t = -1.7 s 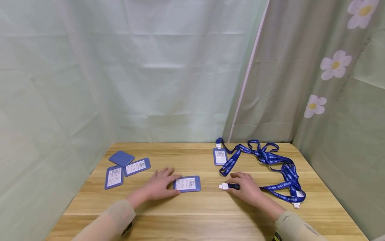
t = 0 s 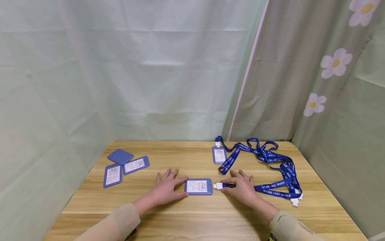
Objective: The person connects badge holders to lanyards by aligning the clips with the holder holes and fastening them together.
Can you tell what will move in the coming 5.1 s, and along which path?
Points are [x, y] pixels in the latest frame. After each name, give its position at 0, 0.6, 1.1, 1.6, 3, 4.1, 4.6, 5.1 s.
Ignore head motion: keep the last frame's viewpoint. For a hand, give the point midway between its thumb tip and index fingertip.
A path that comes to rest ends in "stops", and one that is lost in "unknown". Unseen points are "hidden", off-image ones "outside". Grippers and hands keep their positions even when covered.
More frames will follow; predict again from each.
blue lanyard with white clip: [273, 186] [273, 186] [272, 186] [273, 185] [272, 186] [272, 186] [272, 186] [265, 186]

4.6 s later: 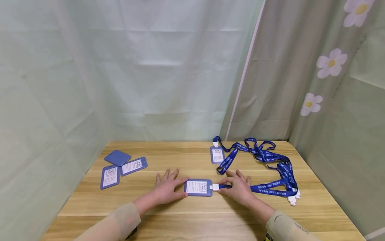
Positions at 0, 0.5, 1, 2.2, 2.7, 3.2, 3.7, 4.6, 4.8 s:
blue badge holder with white card: [198, 187] [191, 188] [178, 182] [179, 172] [182, 167] [187, 164] [190, 161] [199, 156] [199, 155]
blue lanyard with white clip: [269, 185] [263, 185] [239, 186] [227, 184] [213, 179] [211, 175] [213, 173] [213, 168] [213, 167]
left hand: [181, 187] [175, 188] [162, 187] [168, 189] [176, 182] [181, 181] [187, 177] [197, 168] [196, 168]
right hand: [212, 189] [218, 189] [224, 186] [237, 206] [221, 200] [225, 197] [225, 194] unknown

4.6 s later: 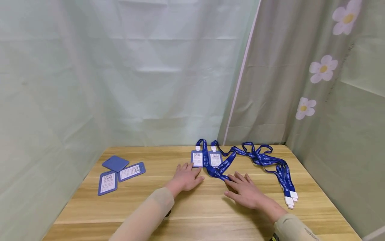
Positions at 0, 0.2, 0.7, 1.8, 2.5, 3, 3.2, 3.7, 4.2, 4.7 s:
blue lanyard with white clip: hidden hidden hidden [276, 162] [276, 162] [277, 163] [276, 162] [266, 158] [273, 146] [290, 147]
left hand: [195, 172] [195, 172] [195, 178] [232, 212] [255, 224] unknown

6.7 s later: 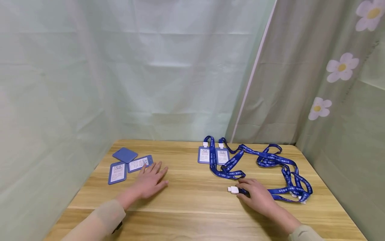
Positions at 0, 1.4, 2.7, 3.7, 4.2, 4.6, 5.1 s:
blue badge holder with white card: [140, 163] [165, 173] [186, 184] [202, 191] stops
left hand: [161, 175] [164, 182] [172, 185] [185, 190] stops
right hand: [230, 191] [226, 195] [226, 191] [224, 192] [221, 193] stops

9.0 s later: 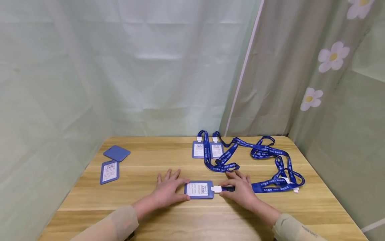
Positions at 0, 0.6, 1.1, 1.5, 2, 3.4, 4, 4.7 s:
blue badge holder with white card: [199, 189] [178, 186] [164, 177] [166, 172] [165, 170] [173, 160] [173, 159] hidden
blue lanyard with white clip: [277, 181] [241, 188] [229, 186] [220, 189] [217, 184] [200, 170] [206, 174] [204, 169]
left hand: [183, 189] [161, 186] [148, 182] [151, 180] [153, 180] [172, 173] [169, 175] unknown
right hand: [214, 190] [219, 189] [223, 187] [213, 190] [224, 194] [206, 184] [219, 195] [219, 182]

